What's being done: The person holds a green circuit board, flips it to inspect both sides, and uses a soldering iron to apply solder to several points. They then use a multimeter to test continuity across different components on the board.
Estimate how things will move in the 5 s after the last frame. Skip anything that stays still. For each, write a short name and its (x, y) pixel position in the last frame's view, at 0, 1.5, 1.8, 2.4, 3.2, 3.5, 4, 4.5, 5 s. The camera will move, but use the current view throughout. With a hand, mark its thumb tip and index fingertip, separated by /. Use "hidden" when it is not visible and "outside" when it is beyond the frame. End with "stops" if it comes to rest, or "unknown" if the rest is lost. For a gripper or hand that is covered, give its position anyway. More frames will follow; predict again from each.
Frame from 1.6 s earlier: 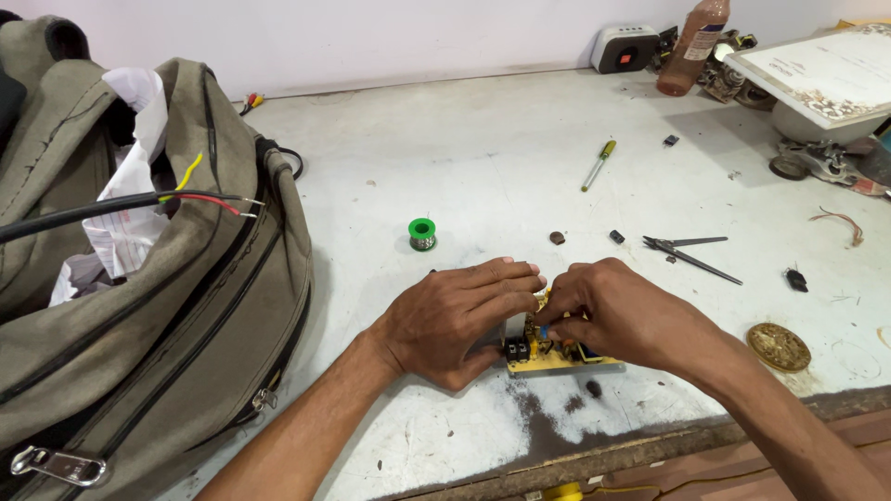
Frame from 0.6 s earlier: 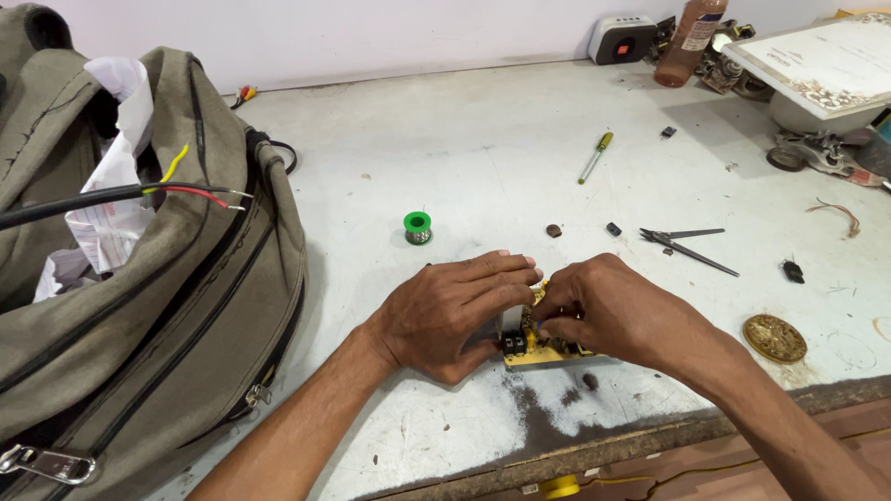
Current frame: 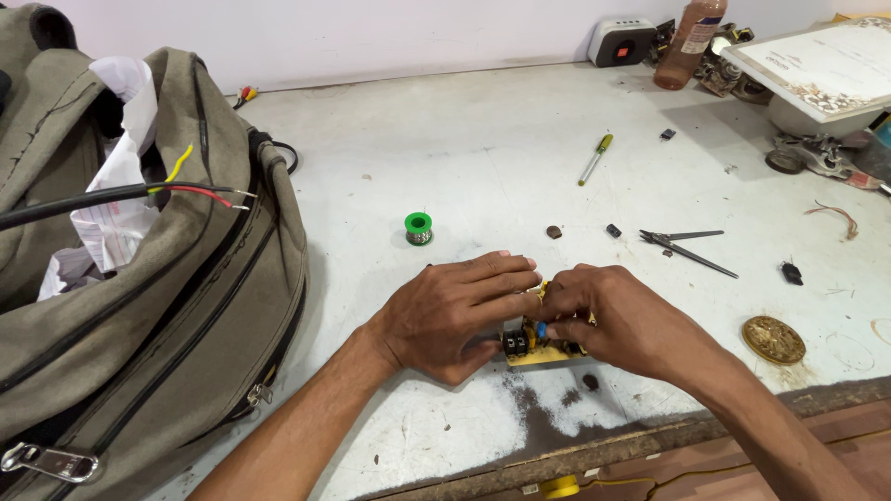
green circuit board: (546, 344) (583, 324) (578, 323) (551, 294) (504, 250) (489, 253) stops
green solder wire spool: (418, 228) (418, 228) (418, 228) (544, 183) (611, 262) stops
left hand: (489, 345)/(537, 303) (516, 368)/(562, 324) (514, 367)/(554, 324) (491, 335)/(521, 288) (470, 274)/(478, 243) (455, 276)/(464, 248) (453, 277)/(462, 248) (453, 274)/(462, 246) (449, 269)/(457, 243)
right hand: (545, 338)/(534, 320) (537, 227)/(533, 197) (464, 206)/(439, 168) (539, 191)/(539, 162) outside outside outside unknown

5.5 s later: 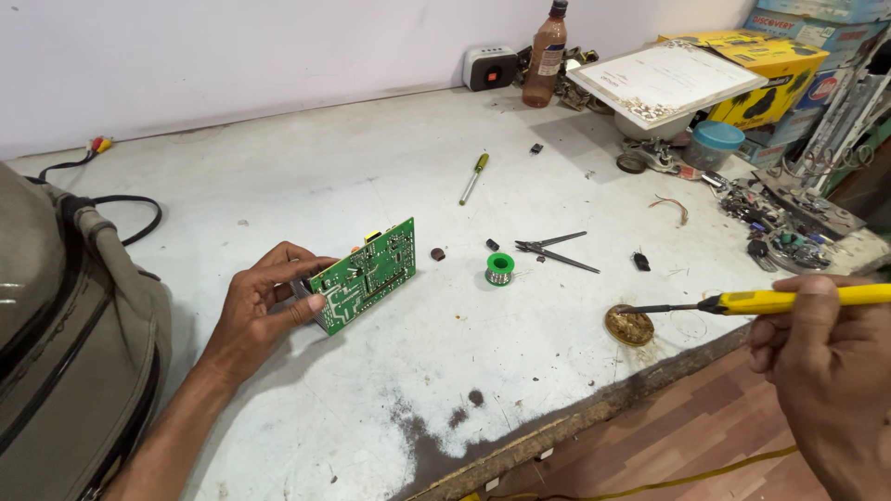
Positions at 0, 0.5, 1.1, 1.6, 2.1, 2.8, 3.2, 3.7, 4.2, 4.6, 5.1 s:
green circuit board: (365, 276) (365, 275) (371, 270) (363, 271) (362, 272) (364, 272) (363, 273) (363, 272) (349, 256) (335, 246) (341, 252)
yellow soldering iron: (755, 302) (752, 299) (649, 291) (501, 254) (491, 254) (489, 253) (488, 257) (497, 256) (546, 249) (519, 251) (481, 248)
left hand: (327, 302)/(339, 273) (327, 301)/(338, 271) (331, 297)/(346, 266) (325, 300)/(339, 268) (322, 301)/(339, 269) (323, 300)/(339, 269) (322, 299)/(339, 268) (323, 299)/(339, 267) (308, 279)/(325, 257) (299, 268)/(310, 248) (306, 273)/(318, 253)
right hand: (818, 277)/(780, 290) (806, 271)/(771, 287) (699, 259)/(655, 268) (545, 233)/(515, 249) (530, 234)/(500, 249) (528, 234)/(500, 246) (525, 243)/(498, 247) (536, 246)/(509, 247) (585, 241)/(564, 245) (553, 232)/(537, 242) (500, 230)/(492, 239)

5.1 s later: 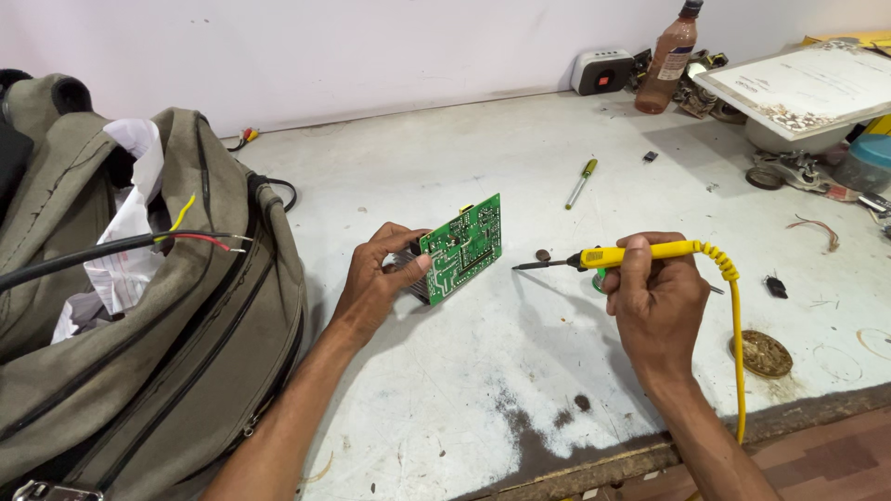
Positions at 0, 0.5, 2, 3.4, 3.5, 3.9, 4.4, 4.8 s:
green circuit board: (461, 248) (468, 255) (478, 262) stops
yellow soldering iron: (607, 256) (651, 267) (629, 263) (601, 255) stops
left hand: (431, 264)/(438, 247) (437, 271)/(444, 250) (442, 277)/(453, 258) stops
right hand: (631, 239)/(619, 248) (692, 248)/(671, 258) (678, 248)/(645, 255) (645, 242)/(614, 245) stops

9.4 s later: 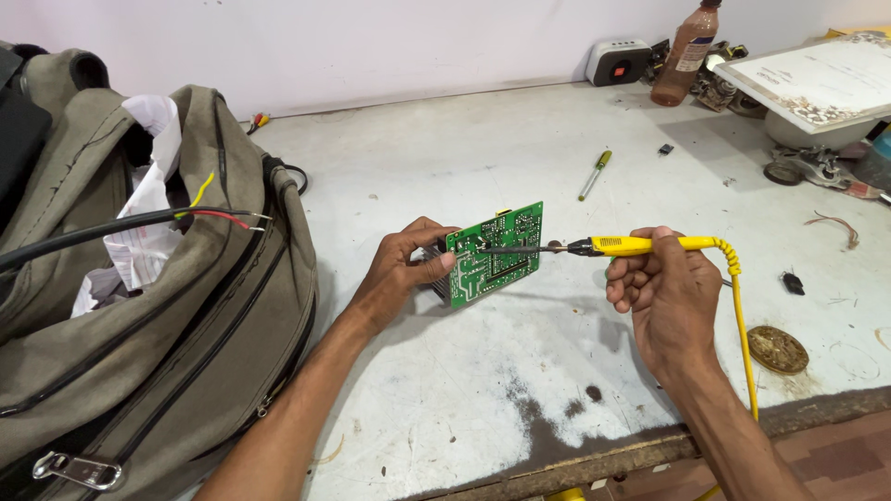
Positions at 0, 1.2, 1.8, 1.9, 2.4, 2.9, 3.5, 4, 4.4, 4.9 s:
green circuit board: (494, 253) (494, 254) (494, 253) (494, 253) (518, 268) (530, 273) (535, 281) stops
green solder wire spool: (614, 271) (614, 271) (614, 271) (614, 271) (614, 271) (614, 271) (614, 271) (673, 280) (714, 307) (766, 324)
yellow soldering iron: (621, 245) hidden (619, 247) (622, 249) (860, 353) (864, 438) (885, 463) outside outside outside
left hand: (456, 264)/(467, 246) (456, 264)/(467, 247) (456, 263)/(467, 247) (456, 263)/(467, 248) (479, 277)/(493, 260) (484, 295)/(500, 263) (620, 347)/(648, 288) (649, 298)/(662, 267) (746, 322)/(746, 311) (762, 341)/(777, 308)

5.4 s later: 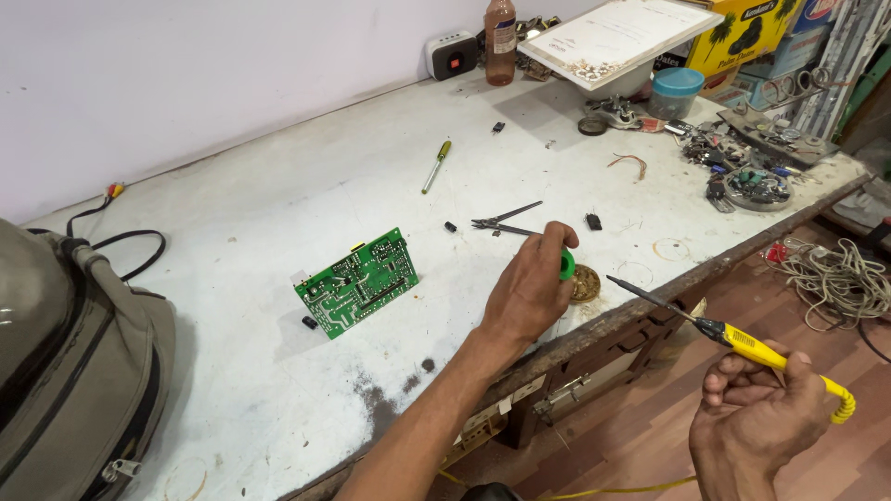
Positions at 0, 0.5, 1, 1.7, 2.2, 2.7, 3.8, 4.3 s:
green solder wire spool: (565, 264) (478, 310) (277, 356) (301, 336) (307, 333) stops
yellow soldering iron: (749, 345) (726, 316) (455, 264) (445, 267) stops
left hand: (564, 279)/(570, 244) (487, 315)/(482, 282) (301, 326)/(275, 317) (311, 314)/(292, 302) (315, 312)/(301, 297) (311, 310)/(298, 296) (310, 310)/(295, 299) (310, 312)/(302, 296)
right hand: (803, 367)/(763, 352) (766, 335)/(734, 335) (484, 249)/(479, 256) (469, 249)/(461, 259) stops

